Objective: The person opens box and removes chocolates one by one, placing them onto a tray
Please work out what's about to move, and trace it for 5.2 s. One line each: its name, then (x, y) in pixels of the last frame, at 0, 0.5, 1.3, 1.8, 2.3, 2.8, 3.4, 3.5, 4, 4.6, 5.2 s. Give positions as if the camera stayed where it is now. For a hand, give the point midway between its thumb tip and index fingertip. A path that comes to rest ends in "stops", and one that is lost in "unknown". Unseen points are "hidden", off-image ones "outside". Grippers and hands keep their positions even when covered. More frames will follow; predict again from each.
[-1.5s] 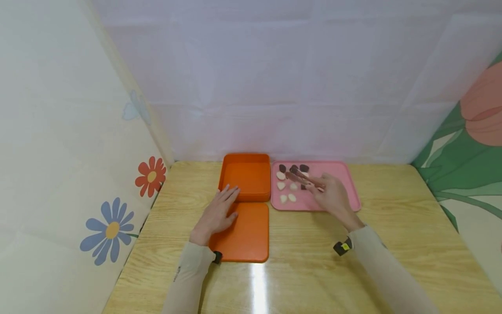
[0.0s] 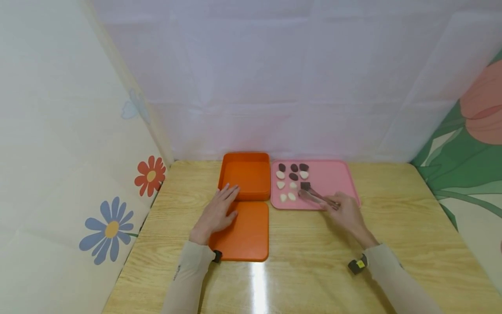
brown tongs: (320, 198) (321, 199) (320, 199) (320, 201) (323, 200) (329, 192) (340, 184) (342, 183) (350, 180) (356, 177) (362, 176)
right hand: (314, 203) (316, 204) (315, 204) (314, 205) (317, 204) (326, 197) (336, 190) (337, 189) (345, 184) (351, 182) (357, 182)

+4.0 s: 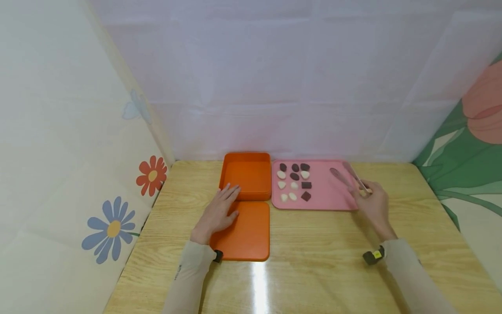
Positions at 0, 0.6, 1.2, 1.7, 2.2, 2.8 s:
brown tongs: (351, 180) (357, 177) (363, 175) stops
right hand: (346, 184) (353, 182) (358, 182) stops

